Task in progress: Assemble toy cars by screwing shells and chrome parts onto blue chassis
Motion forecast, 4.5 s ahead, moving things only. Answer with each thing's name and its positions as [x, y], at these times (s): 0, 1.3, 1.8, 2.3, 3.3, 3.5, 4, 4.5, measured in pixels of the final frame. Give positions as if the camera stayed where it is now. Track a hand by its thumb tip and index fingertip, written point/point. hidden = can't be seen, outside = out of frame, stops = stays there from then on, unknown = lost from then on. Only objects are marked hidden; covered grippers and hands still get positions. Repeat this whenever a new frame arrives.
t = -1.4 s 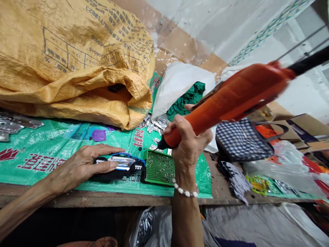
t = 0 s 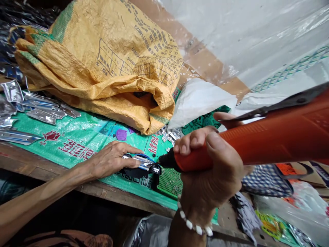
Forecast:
orange electric screwdriver: [262, 137] [263, 141] [247, 139] [247, 140] [247, 145] [241, 143] [239, 142] hidden
right hand: [207, 131]/[227, 111] [205, 138]/[222, 126] [198, 137]/[214, 126] unknown

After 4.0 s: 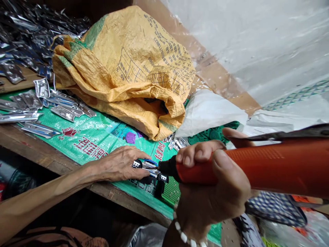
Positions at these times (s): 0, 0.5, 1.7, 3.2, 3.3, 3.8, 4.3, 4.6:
orange electric screwdriver: [267, 165] outside hidden [282, 160] [283, 161] [282, 162] [273, 160] [269, 156]
left hand: [147, 172]/[154, 162] [149, 171]/[158, 159] [148, 168]/[153, 163] [148, 167]/[156, 158] [147, 163]/[156, 160] [148, 164]/[156, 161] [149, 167]/[155, 160] [148, 167]/[155, 162]
right hand: [215, 149]/[234, 133] [265, 151]/[268, 144] unknown

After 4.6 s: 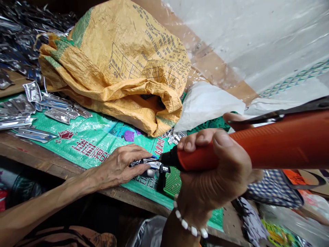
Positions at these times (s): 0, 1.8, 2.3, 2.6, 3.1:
orange electric screwdriver: [265, 144] [289, 152] [258, 112] stops
black toy car shell: [150, 165] [150, 167] [145, 152] [150, 155] [154, 165]
blue lattice chassis: [153, 157] [150, 160] [143, 142] [146, 144] [118, 131]
left hand: [148, 164]/[154, 158] [147, 171]/[153, 157] [143, 152]/[144, 137] [141, 152]/[142, 138] [129, 147]/[118, 117]
right hand: [214, 134]/[229, 115] [240, 134]/[252, 125] [219, 165]/[249, 161] [154, 165]/[147, 154] [163, 173]/[156, 165]

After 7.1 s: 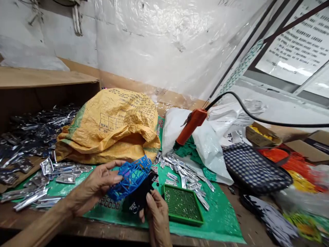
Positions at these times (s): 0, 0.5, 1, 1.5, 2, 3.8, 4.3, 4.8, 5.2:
black toy car shell: [142, 194] [135, 200] [136, 197] [141, 198] [159, 213] outside outside [144, 233] [139, 210]
blue lattice chassis: [129, 180] [115, 174] [117, 170] [129, 194] [145, 212] outside outside [140, 236] [136, 211]
blue lattice chassis: [134, 172] [110, 180] [111, 176] [111, 179] stops
left hand: [122, 173]/[126, 162] [113, 168]/[113, 165] [118, 176]/[117, 164] [127, 202]/[130, 180] [145, 229]/[144, 193] outside unknown
right hand: [147, 194]/[143, 199] [143, 195]/[139, 200] [142, 193]/[136, 200] [148, 200]/[142, 203] [161, 227]/[152, 227] [155, 231]/[155, 227] unknown

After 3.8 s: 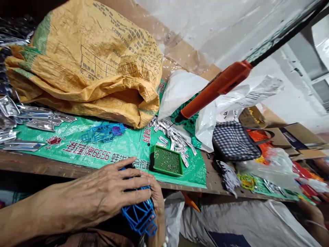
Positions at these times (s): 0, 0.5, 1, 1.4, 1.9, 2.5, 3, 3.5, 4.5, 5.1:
black toy car shell: [138, 202] [135, 191] [132, 181] [129, 163] [132, 162] [135, 163] [133, 159] [135, 155] [138, 149] [131, 167]
blue lattice chassis: [139, 209] [133, 194] [128, 182] [126, 163] [130, 161] [132, 162] [131, 158] [134, 153] [134, 146] [127, 159]
chrome side piece: hidden hidden hidden hidden hidden [163, 145] [163, 145] [163, 145] [158, 152] [142, 165]

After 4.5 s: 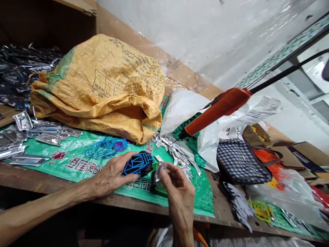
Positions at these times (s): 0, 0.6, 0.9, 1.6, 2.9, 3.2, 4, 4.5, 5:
black toy car shell: [140, 167] [132, 187] [130, 188] [130, 187] [132, 184] [132, 185] [131, 183] [130, 182] [132, 178]
blue lattice chassis: [136, 163] [128, 179] [127, 179] [127, 176] [128, 174] [126, 178] [125, 174] stops
chrome side piece: [160, 172] [144, 186] [144, 188] [129, 188] [132, 187] [129, 186] [130, 180] [129, 181] [129, 184]
left hand: [136, 174]/[140, 157] [135, 181]/[133, 165] [137, 181]/[137, 156] [135, 174]/[136, 155] [136, 168]/[138, 156] [138, 179]/[139, 158] [137, 168]/[137, 156] [137, 167]/[138, 156] [133, 173]/[132, 150]
right hand: [161, 167]/[160, 164] [146, 182]/[148, 175] [148, 183]/[150, 176] [137, 184]/[139, 175] [129, 195]/[138, 174] [124, 196]/[137, 173] [134, 190]/[136, 175] [135, 191]/[133, 180] [130, 198]/[130, 190]

